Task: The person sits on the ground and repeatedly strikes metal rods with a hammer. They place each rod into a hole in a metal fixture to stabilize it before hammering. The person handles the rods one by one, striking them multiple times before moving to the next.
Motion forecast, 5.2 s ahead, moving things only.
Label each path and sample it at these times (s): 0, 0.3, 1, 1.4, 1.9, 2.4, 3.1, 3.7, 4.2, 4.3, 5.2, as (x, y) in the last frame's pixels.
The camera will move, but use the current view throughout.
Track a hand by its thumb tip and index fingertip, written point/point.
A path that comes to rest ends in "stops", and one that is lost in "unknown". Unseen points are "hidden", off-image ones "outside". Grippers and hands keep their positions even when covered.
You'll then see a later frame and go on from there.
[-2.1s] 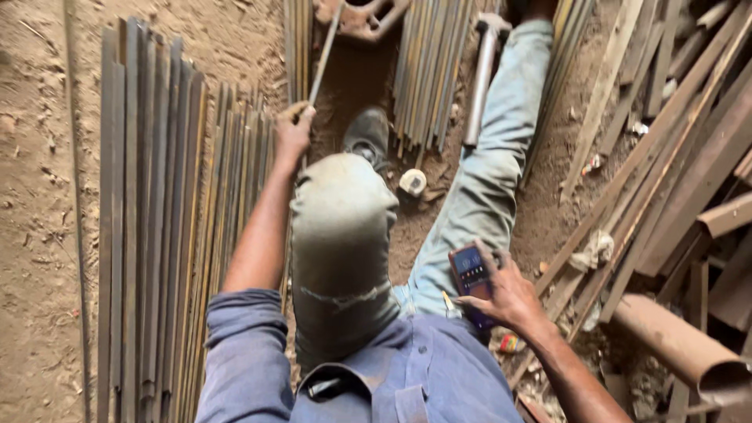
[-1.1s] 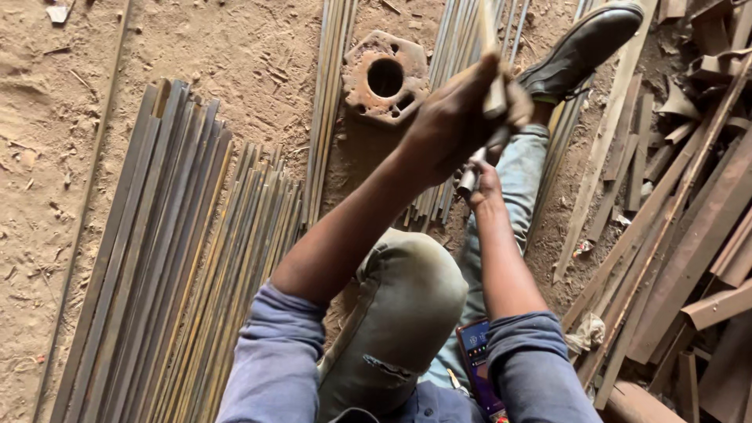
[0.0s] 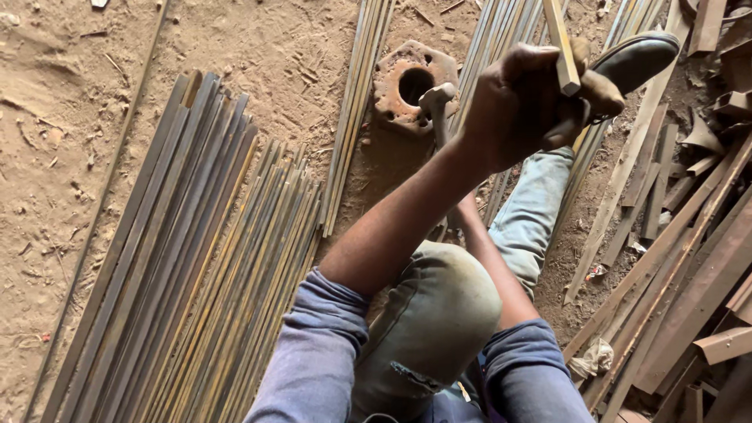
metal hammer: (441, 132) (464, 144) (435, 102) (453, 137) (447, 128) (441, 122) (471, 111) (476, 86) (513, 59) (459, 79) hidden
thin square metal rod: (558, 35) (438, 94) (405, 108) (420, 98) (569, 52) (560, 43) (398, 116) (380, 158) (353, 194) (353, 190) (523, 52)
left hand: (542, 49)/(582, 70) (421, 140)/(429, 151) (378, 184)/(377, 198) (400, 163)/(404, 177) (551, 62)/(591, 83) (536, 54)/(571, 64) (356, 219)/(359, 224) (317, 292)/(317, 296) (258, 366)/(252, 368) (255, 365)/(250, 367) (477, 113)/(460, 113)
right hand: (443, 176)/(442, 173) (467, 169)/(458, 184) (448, 136)/(447, 139) (459, 168)/(468, 171) (452, 175)/(459, 175) (454, 182)/(452, 193) (476, 161)/(467, 177) (479, 115)/(467, 137) (507, 80)/(496, 78) (467, 114)/(470, 110) (483, 103)/(480, 93)

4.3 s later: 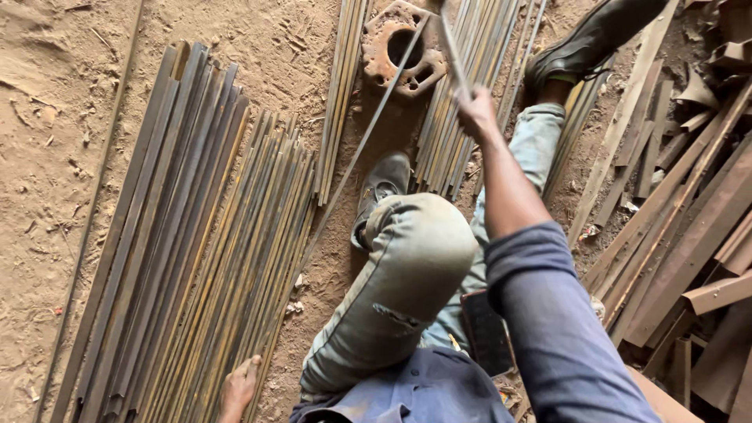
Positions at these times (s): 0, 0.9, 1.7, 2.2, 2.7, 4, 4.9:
metal hammer: (452, 53) hidden (453, 134) (453, 134) (446, 130) (449, 132) (455, 166)
thin square metal rod: (349, 174) (518, 19) (590, 95) hidden hidden hidden hidden
thin square metal rod: hidden hidden hidden hidden (334, 92) (429, 48) outside
left hand: (261, 352)/(256, 355) (473, 86)/(455, 87) (379, 119)/(368, 131) (326, 166)/(307, 158) (325, 180)/(313, 177) (404, 121)/(411, 136) outside/(583, 13)
right hand: (462, 89)/(464, 85) (478, 76)/(474, 65) (547, 170)/(545, 180) (482, 135)/(480, 124) (438, 184)/(436, 175) (442, 162)/(458, 137) (447, 166)/(460, 140)

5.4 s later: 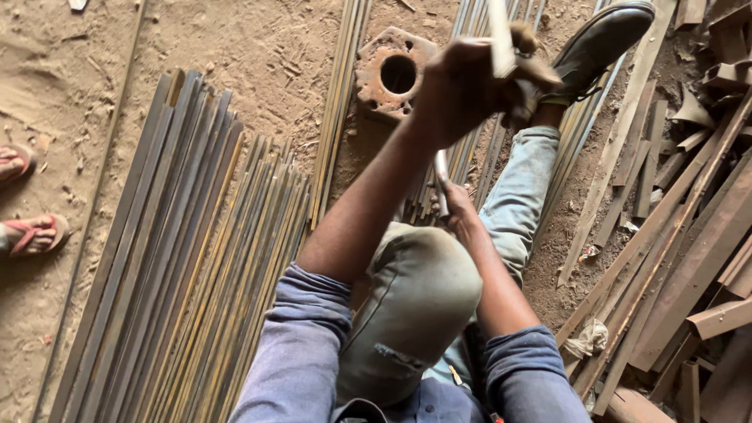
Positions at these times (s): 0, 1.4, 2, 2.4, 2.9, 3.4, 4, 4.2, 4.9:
metal hammer: (442, 170) (447, 105) (438, 117) (452, 101) (454, 102) (453, 136) (457, 72) (444, 88) (444, 148)
thin square metal rod: (499, 33) (378, 144) (458, 120) (519, 97) (533, 89) (399, 81) (386, 116) (387, 121) (469, 71)
left hand: (478, 52)/(508, 49) (338, 259)/(340, 263) (452, 142)/(477, 152) (503, 93)/(533, 110) (512, 78)/(539, 104) (384, 138)/(382, 160) (344, 218)/(346, 234) (348, 219)/(349, 231) (453, 65)/(475, 31)
right hand: (441, 175)/(431, 185) (443, 149)/(450, 148) (454, 173)/(451, 165) (465, 155)/(466, 137) (450, 164)/(455, 163) (464, 154)/(446, 176) (449, 112)/(446, 116) (445, 124)/(446, 134) (442, 159)/(449, 163)

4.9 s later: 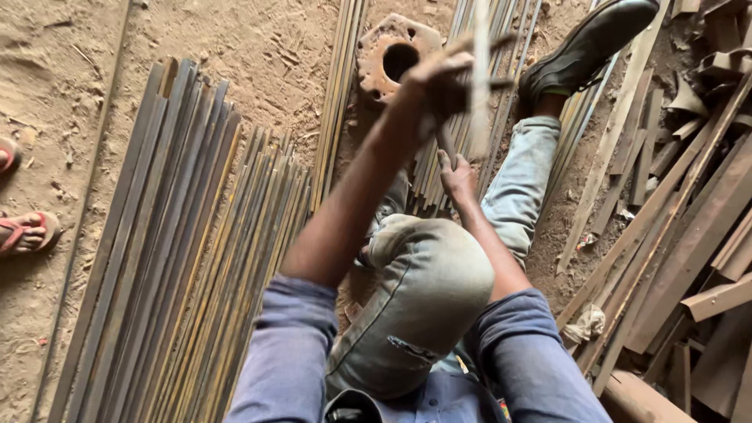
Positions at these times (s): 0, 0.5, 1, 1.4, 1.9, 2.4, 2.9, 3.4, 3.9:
metal hammer: (445, 141) (436, 111) (446, 121) (496, 70) (451, 86) (437, 97) (436, 109) (437, 119) (447, 129)
thin square metal rod: (481, 65) (573, 36) (421, 88) (395, 84) (397, 82) (489, 77) (598, 37) (592, 44) (433, 89)
left hand: (464, 58)/(487, 22) (537, 42)/(589, 45) (401, 129)/(410, 150) (373, 154)/(378, 168) (379, 144)/(383, 160) (471, 126)/(492, 100) (569, 53)/(611, 57) (571, 14)/(589, 64) (450, 41)/(451, 61)
right hand: (443, 152)/(450, 156) (439, 164)/(447, 155) (454, 152)/(449, 171) (488, 119)/(471, 123) (436, 138)/(445, 143) (445, 167)/(455, 157) (442, 168)/(454, 158) (442, 170)/(454, 165) (440, 168)/(450, 172)

